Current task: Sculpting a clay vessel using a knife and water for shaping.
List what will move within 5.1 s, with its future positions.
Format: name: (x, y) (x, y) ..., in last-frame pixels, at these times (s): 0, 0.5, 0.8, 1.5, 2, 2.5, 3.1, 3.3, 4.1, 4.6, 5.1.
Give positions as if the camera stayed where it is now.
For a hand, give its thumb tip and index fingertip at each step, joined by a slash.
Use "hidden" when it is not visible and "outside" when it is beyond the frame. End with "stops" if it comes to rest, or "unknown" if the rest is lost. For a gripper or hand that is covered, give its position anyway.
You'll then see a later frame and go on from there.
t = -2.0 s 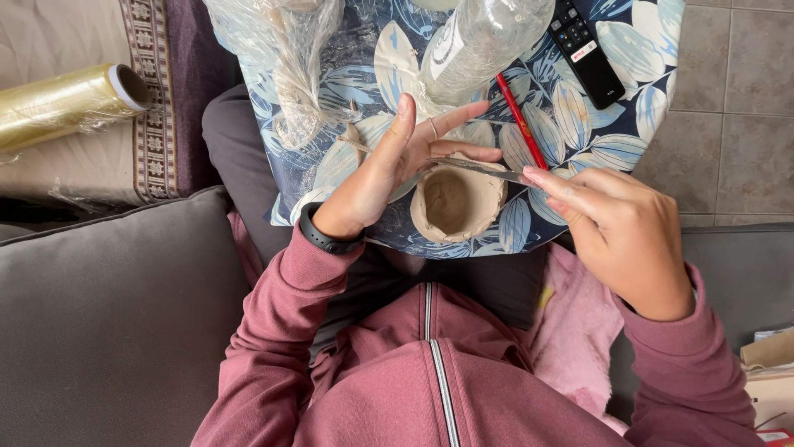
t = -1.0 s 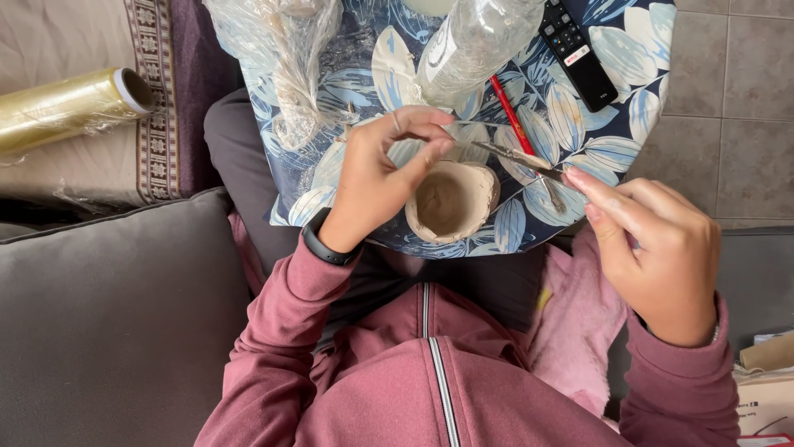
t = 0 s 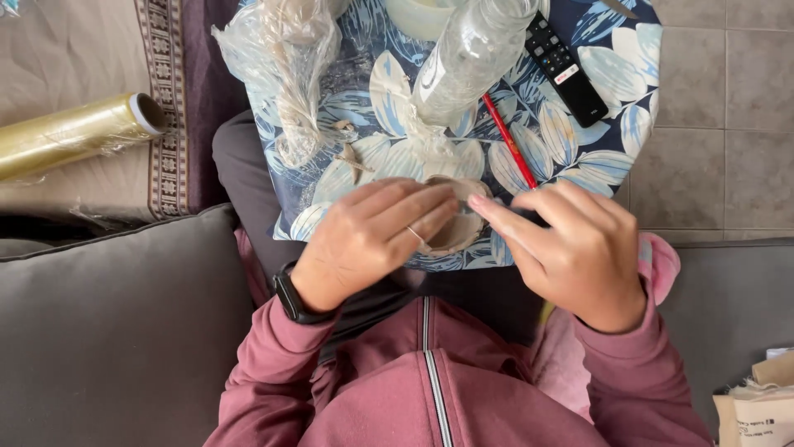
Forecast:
black-handled knife: (469, 209) (457, 191) (456, 187) (549, 205) (508, 235) (504, 230) (492, 226) (492, 227) (487, 230) (511, 226) (512, 229)
small clay vessel: (452, 221) (452, 221) (452, 221) (452, 221) (461, 208) (455, 205) (450, 201) (450, 202) (452, 203) (455, 211) (449, 214)
left hand: (434, 216)/(455, 192) (402, 195)/(416, 177) (363, 148)/(370, 123) (484, 267)/(456, 176) (523, 312)/(469, 187) (526, 321)/(479, 196) (533, 337)/(482, 199) (534, 339)/(482, 198) (527, 332)/(470, 189) (484, 274)/(453, 188) (492, 251)/(466, 178)
right hand: (511, 212)/(476, 196) (478, 196)/(438, 179) (511, 193)/(467, 175) (557, 244)/(555, 186) (517, 270)/(507, 222) (516, 276)/(503, 224) (503, 280)/(495, 223) (501, 280)/(492, 223) (502, 277)/(489, 222) (549, 256)/(511, 215) (550, 262)/(514, 219)

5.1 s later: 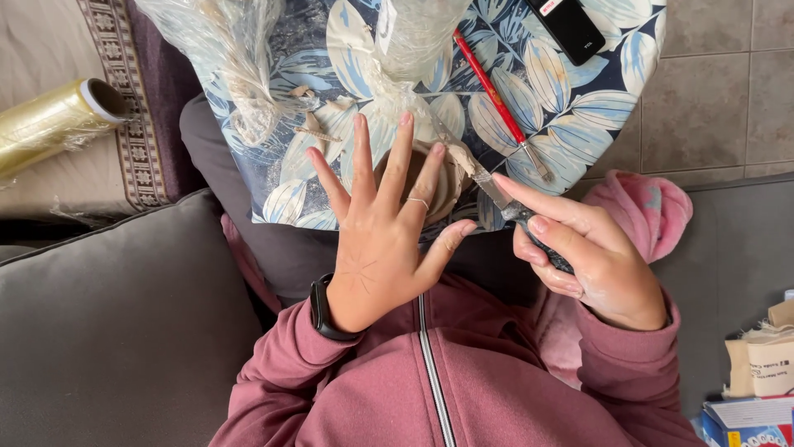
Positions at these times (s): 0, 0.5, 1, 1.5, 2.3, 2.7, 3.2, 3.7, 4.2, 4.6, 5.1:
black-handled knife: (496, 194) (522, 193) (465, 213) (432, 197) (437, 95) (447, 100) stops
trimmed strip of clay: (460, 158) (480, 159) (436, 175) hidden hidden (331, 101) stops
left hand: (476, 219)/(441, 142) (482, 221)/(441, 144) (443, 204)/(451, 187) (395, 196)/(396, 191) (397, 232)/(328, 68) (438, 239)/(395, 116) (438, 242)/(422, 217) (463, 232)/(438, 186) (451, 223)/(444, 211) (460, 214)/(448, 171) (448, 210)/(452, 174)
right hand: (541, 225)/(501, 181) (576, 224)/(526, 179) (528, 242)/(474, 201) (492, 215)/(440, 185) (479, 129)/(460, 101) (455, 195)/(451, 171) (455, 246)/(441, 198) (445, 228)/(441, 196) (430, 221)/(449, 122) (455, 227)/(428, 124) (454, 181)/(436, 107)

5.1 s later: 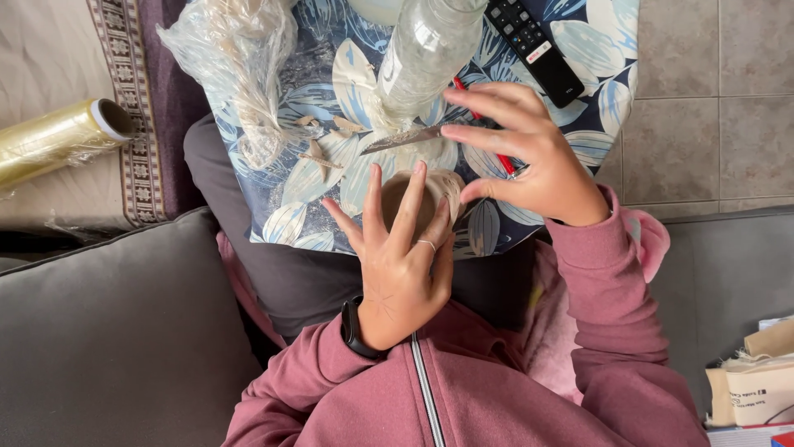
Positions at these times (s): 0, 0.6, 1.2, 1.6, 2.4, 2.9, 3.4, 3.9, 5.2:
small clay vessel: (422, 206) (420, 218) (423, 222) (408, 206) (433, 248) (439, 243) (436, 258) (439, 251) (412, 218)
left hand: (450, 231)/(455, 198) (439, 275)/(382, 164) (443, 269)/(407, 190) (410, 245)/(410, 237) (454, 342)/(404, 187) (448, 332)/(403, 180) (467, 314)/(420, 194) (507, 327)/(442, 211) (435, 258)/(377, 172)
right hand: (456, 205)/(442, 137) (458, 254)/(454, 205) (446, 248)/(449, 170) (451, 203)/(450, 173) (427, 304)/(478, 221) (464, 334)/(481, 240) (439, 297)/(476, 235) (488, 322)/(484, 233) outside

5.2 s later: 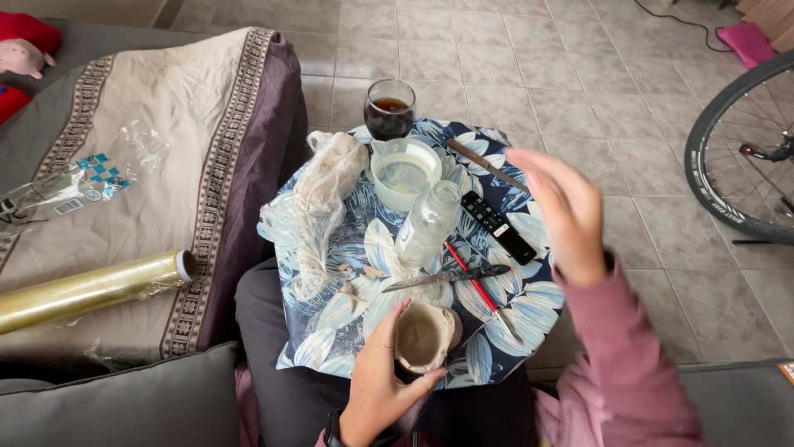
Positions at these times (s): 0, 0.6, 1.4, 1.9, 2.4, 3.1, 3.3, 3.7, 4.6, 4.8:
right hand: (530, 178)/(515, 151) (392, 197)/(384, 199) (395, 199)/(401, 203) (396, 192)/(395, 196) (393, 161)/(385, 160) (394, 154)/(387, 146) (394, 164)/(385, 160) (381, 165)/(391, 165) (389, 163)/(393, 185) (399, 153)/(386, 174)

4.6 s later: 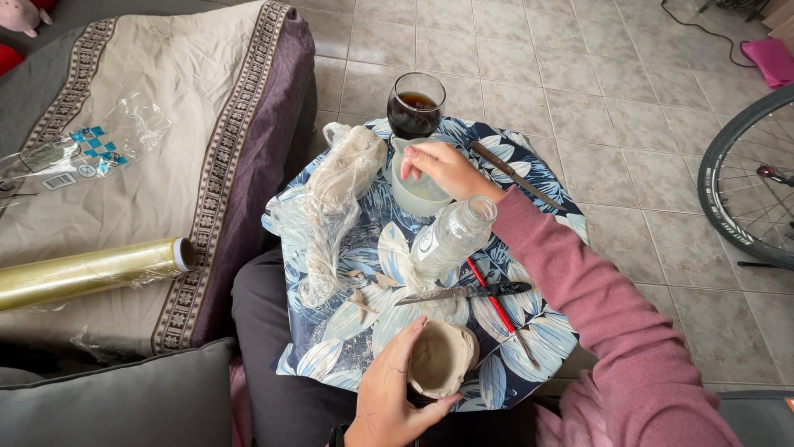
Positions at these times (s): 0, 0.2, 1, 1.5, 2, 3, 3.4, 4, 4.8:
small clay vessel: (440, 359) (439, 359) (437, 360) (426, 363) (429, 337) (423, 341) (421, 341) (418, 342) (415, 344)
left hand: (457, 396)/(420, 322) (458, 396)/(418, 323) (460, 400)/(408, 318) (452, 397)/(372, 312) (444, 389)/(377, 306) (401, 377)/(404, 363) (404, 374)/(405, 363) (394, 376)/(403, 366) (432, 387)/(387, 313)
right hand: (408, 152)/(408, 178) (422, 143)/(403, 164) (608, 167)/(526, 133) (430, 407)/(402, 330) (434, 446)/(399, 360) (415, 378)/(419, 375) (409, 371)/(413, 373) (411, 375)/(411, 377) (460, 424)/(451, 373)

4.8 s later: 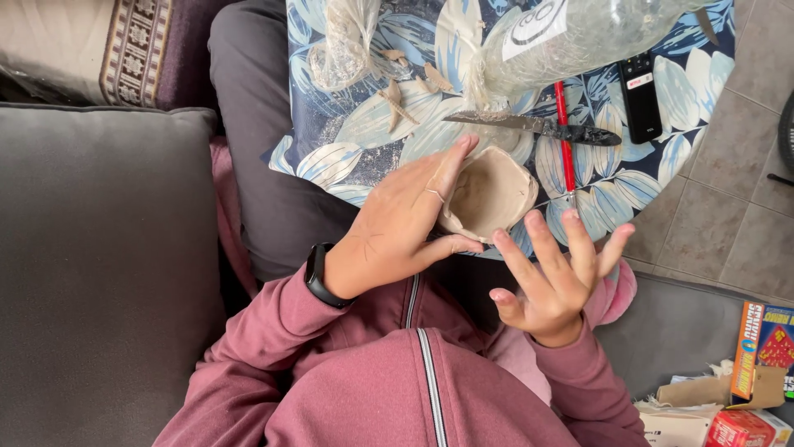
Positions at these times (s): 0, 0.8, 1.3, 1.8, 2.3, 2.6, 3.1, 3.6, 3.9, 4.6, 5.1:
small clay vessel: (489, 195) (491, 194) (488, 193) (493, 194) (495, 204) (496, 204) (499, 205) (496, 205) (497, 201) (499, 203) (500, 209)
left hand: (485, 251)/(468, 138) (487, 231)/(445, 134) (475, 226)/(456, 138) (496, 260)/(472, 133) (490, 268)/(488, 116) (492, 269)/(466, 97) stops
right hand: (493, 291)/(495, 231) (476, 304)/(457, 222) (479, 290)/(453, 214) (573, 262)/(503, 176) (589, 240)/(519, 177) (576, 208)/(491, 161) (592, 211)/(489, 170) (585, 289)/(529, 215) (595, 279)/(532, 195) (597, 257)/(527, 173) (605, 207)/(481, 182)

